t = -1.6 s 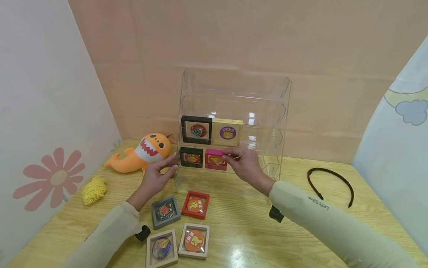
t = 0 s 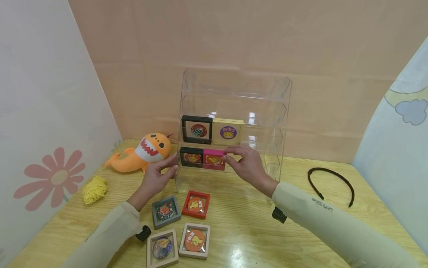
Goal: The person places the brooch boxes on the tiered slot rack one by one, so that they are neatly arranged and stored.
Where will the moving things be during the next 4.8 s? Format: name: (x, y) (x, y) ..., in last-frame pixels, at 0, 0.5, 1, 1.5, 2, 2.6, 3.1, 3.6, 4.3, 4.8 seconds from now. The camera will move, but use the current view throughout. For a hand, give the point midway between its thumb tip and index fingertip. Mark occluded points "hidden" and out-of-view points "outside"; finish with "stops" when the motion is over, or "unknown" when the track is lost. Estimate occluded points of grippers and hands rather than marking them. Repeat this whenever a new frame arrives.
white brooch box with orange badge: (195, 240) (195, 240) (195, 240) (195, 240) (195, 240) (195, 240) (195, 240) (195, 240) (202, 236) (204, 235)
right hand: (226, 156) (224, 162) (212, 190) (208, 221) (209, 235) (206, 238) (205, 238) (205, 239) (213, 233) (217, 232)

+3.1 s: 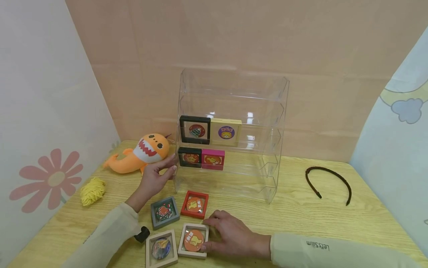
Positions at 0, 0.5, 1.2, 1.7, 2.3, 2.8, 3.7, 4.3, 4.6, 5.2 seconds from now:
white brooch box with orange badge: (193, 240) (194, 240) (201, 235) (203, 235) (212, 232) (223, 221) (236, 186) (243, 164) (243, 159) (238, 158)
right hand: (204, 238) (204, 239) (212, 232) (216, 232) (224, 229) (235, 219) (249, 183) (257, 160) (257, 156) (251, 154)

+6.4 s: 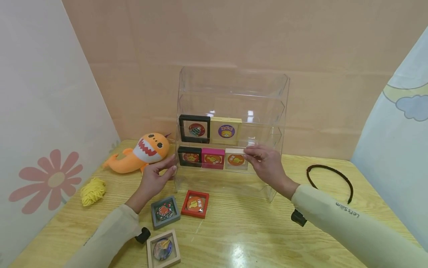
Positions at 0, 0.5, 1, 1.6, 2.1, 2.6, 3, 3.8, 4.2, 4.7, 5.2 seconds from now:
right hand: (247, 156) (247, 158) (247, 158) (247, 159) (247, 159) (246, 160) (231, 176) (212, 202) (207, 208) stops

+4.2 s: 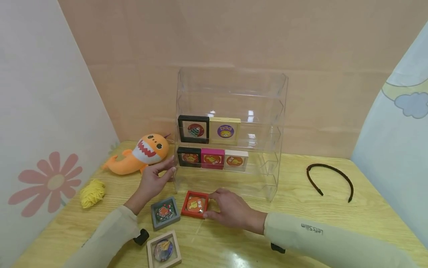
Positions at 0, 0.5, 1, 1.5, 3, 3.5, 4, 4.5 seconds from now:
red brooch box: (195, 205) (195, 204) (195, 208) (197, 211) (216, 211) (232, 200) (248, 186) (261, 162)
right hand: (207, 209) (206, 205) (206, 206) (207, 210) (227, 208) (244, 198) (262, 184) (278, 160)

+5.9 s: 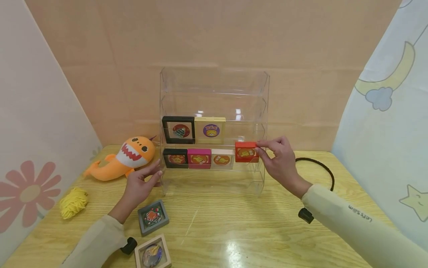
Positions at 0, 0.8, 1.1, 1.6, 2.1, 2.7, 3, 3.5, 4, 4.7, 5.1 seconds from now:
right hand: (260, 147) (259, 154) (258, 155) (259, 156) (259, 156) (248, 155) (222, 173) (194, 190) (173, 206) (167, 218) (164, 214)

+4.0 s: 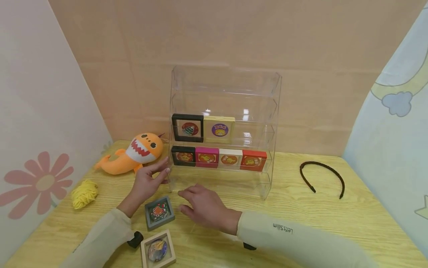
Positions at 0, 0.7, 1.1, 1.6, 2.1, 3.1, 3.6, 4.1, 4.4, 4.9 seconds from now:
gray brooch box: (159, 213) (159, 213) (160, 212) (163, 213) (165, 215) (173, 211) (176, 211) (185, 206) (189, 198) (194, 174)
right hand: (179, 203) (173, 214) (170, 211) (173, 209) (174, 212) (182, 210) (185, 207) (194, 202) (200, 196) (204, 172)

